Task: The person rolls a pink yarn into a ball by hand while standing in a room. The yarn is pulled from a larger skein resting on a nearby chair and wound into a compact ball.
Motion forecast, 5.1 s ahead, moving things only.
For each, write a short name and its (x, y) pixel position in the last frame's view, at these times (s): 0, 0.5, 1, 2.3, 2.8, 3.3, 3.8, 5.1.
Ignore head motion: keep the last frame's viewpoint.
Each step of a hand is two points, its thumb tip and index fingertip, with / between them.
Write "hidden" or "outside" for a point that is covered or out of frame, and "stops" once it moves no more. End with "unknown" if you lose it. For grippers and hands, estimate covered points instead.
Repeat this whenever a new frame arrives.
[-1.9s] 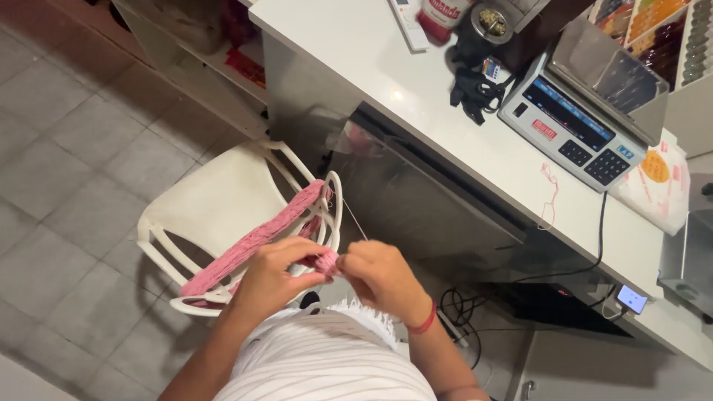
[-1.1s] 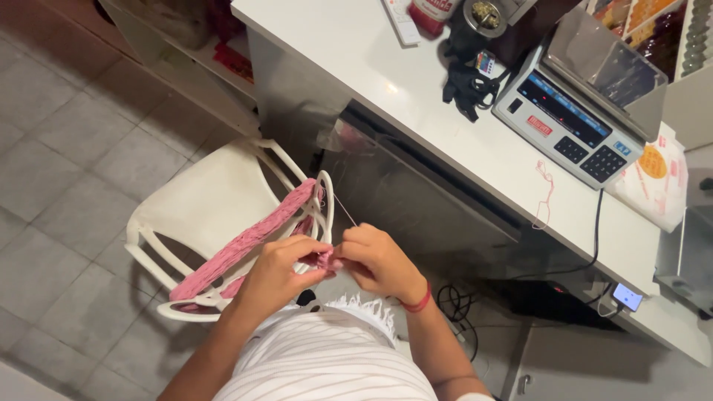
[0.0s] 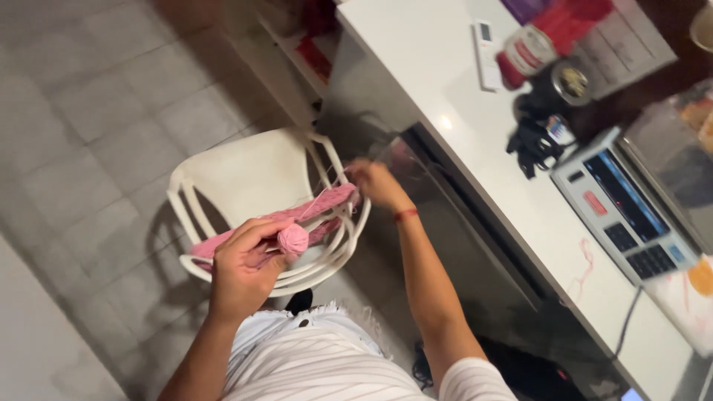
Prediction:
small pink yarn ball: (293, 239) (234, 255) (116, 255) (37, 155) (104, 131) (137, 128) (86, 52) (50, 47)
left hand: (301, 252)/(291, 223) (241, 268)/(235, 238) (115, 266)/(127, 241) (43, 163)/(47, 140) (98, 134)/(116, 110) (129, 137)/(154, 120) (76, 61)/(97, 54) (46, 56)/(61, 60)
right hand: (355, 175)/(350, 178) (241, 278)/(225, 267) (121, 304)/(121, 313) (34, 188)/(26, 185) (119, 111)/(125, 129) (157, 105)/(155, 126) (81, 67)/(72, 64) (33, 57)/(101, 61)

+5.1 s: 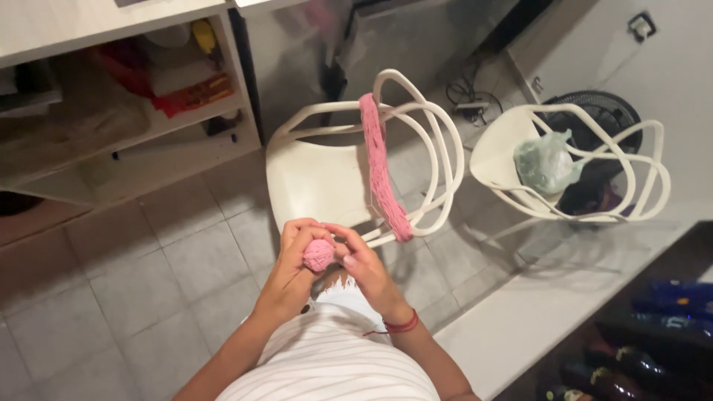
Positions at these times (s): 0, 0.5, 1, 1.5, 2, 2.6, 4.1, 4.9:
small pink yarn ball: (319, 255) (306, 253) (320, 256) (321, 286) (328, 286) (327, 283) (334, 271) (406, 285)
left hand: (323, 262)/(331, 248) (322, 267)/(323, 247) (301, 275)/(328, 227) (323, 296)/(334, 274) (327, 304)/(330, 274) (329, 300)/(330, 273) (333, 284)/(333, 266) (400, 294)/(401, 283)
right hand: (349, 255)/(328, 221) (310, 267)/(304, 259) (331, 260)/(324, 261) (334, 265)/(338, 274) (331, 255)/(331, 264) (334, 268)/(339, 280) (349, 292)/(354, 292) (417, 296)/(421, 300)

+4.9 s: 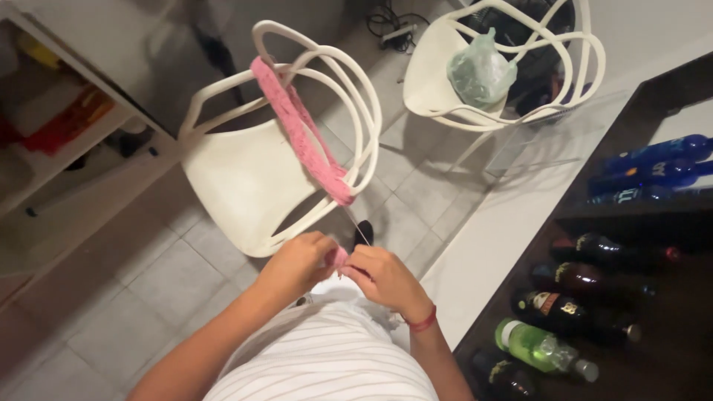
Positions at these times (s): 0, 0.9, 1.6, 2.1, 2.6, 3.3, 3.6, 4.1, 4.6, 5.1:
small pink yarn ball: (338, 258) (434, 140) (436, 100) (440, 61) (441, 14) outside outside outside outside outside
left hand: (334, 269)/(331, 258) (442, 146)/(428, 132) (443, 110)/(431, 94) (446, 73)/(437, 55) (445, 26)/(437, 9) (456, 9)/outside outside outside outside outside
right hand: (342, 269)/(349, 272) (418, 207)/(419, 215) (447, 134)/(446, 148) (441, 97)/(445, 103) (453, 57)/(460, 62) outside/(432, 2) (412, 2)/(418, 4) outside outside outside

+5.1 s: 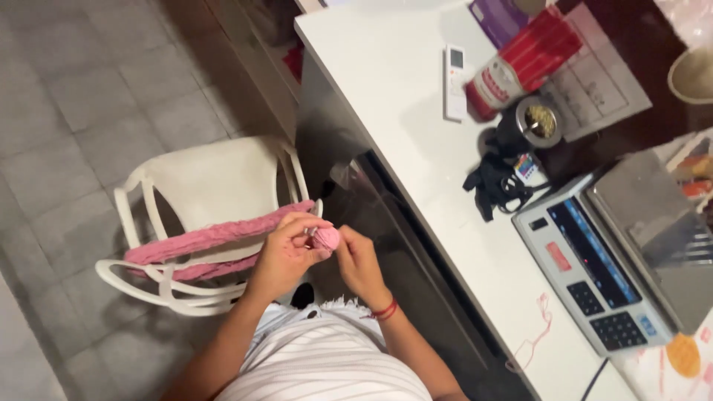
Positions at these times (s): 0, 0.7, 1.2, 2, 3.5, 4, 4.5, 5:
small pink yarn ball: (326, 238) (333, 240) (319, 230) (308, 226) (299, 232) (309, 237) (318, 251) (324, 256)
left hand: (332, 251)/(329, 221) (341, 256)/(336, 228) (333, 245)/(319, 217) (321, 237)/(307, 206) (299, 230)/(303, 208) (313, 239)/(312, 212) (323, 253)/(326, 233) (329, 266)/(325, 237)
right hand: (334, 234)/(336, 253) (338, 215)/(335, 221) (365, 211)/(357, 228) (316, 260)/(314, 249) (357, 221)/(354, 200) (316, 257)/(313, 257) (327, 244)/(329, 241) (326, 235)/(330, 236)

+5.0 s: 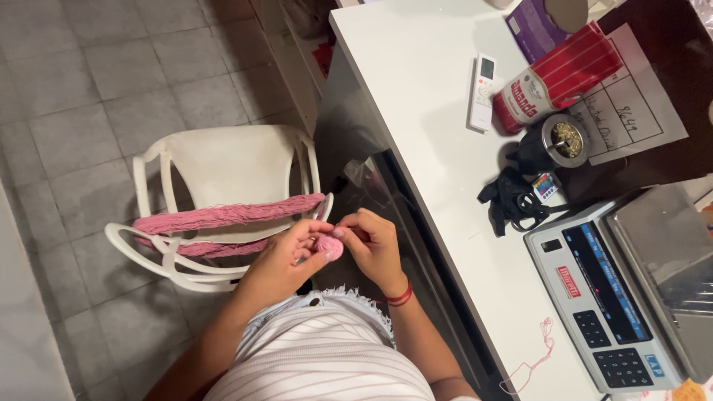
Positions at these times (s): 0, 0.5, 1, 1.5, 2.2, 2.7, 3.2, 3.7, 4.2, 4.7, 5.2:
small pink yarn ball: (329, 247) (331, 239) (323, 241) (305, 219) (264, 177) (240, 228) (106, 266) outside outside outside outside
left hand: (332, 257)/(331, 229) (329, 247)/(329, 219) (326, 257)/(324, 229) (308, 229)/(301, 206) (271, 187)/(253, 170) (252, 237)/(229, 221) (118, 272)/(90, 258) outside outside outside outside
right hand: (333, 227)/(337, 228) (333, 230)/(331, 236) (334, 239)/(340, 241) (317, 250)/(320, 249) (324, 224)/(329, 238) (287, 268)/(268, 181) (158, 295)/(176, 296) outside/(6, 341) outside outside outside

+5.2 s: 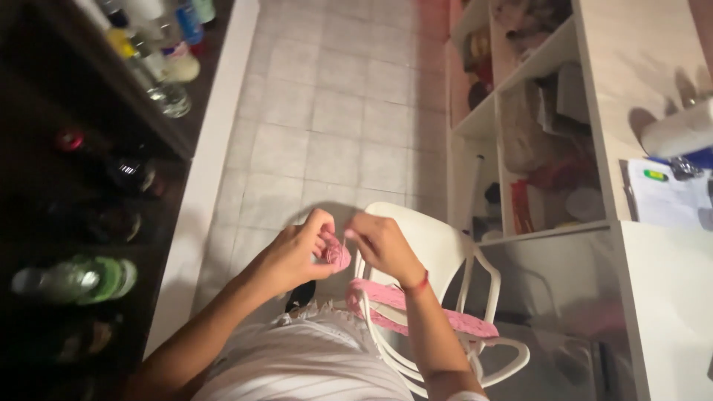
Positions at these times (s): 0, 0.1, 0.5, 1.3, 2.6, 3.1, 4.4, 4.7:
small pink yarn ball: (335, 256) (348, 245) (389, 226) (411, 220) outside outside outside outside
left hand: (335, 269)/(329, 233) (347, 259)/(338, 220) (382, 243)/(386, 208) (402, 214)/(425, 207) outside outside outside outside
right hand: (346, 232)/(354, 242) (348, 223)/(352, 233) (400, 235)/(400, 243) (381, 229)/(377, 232) outside outside outside outside

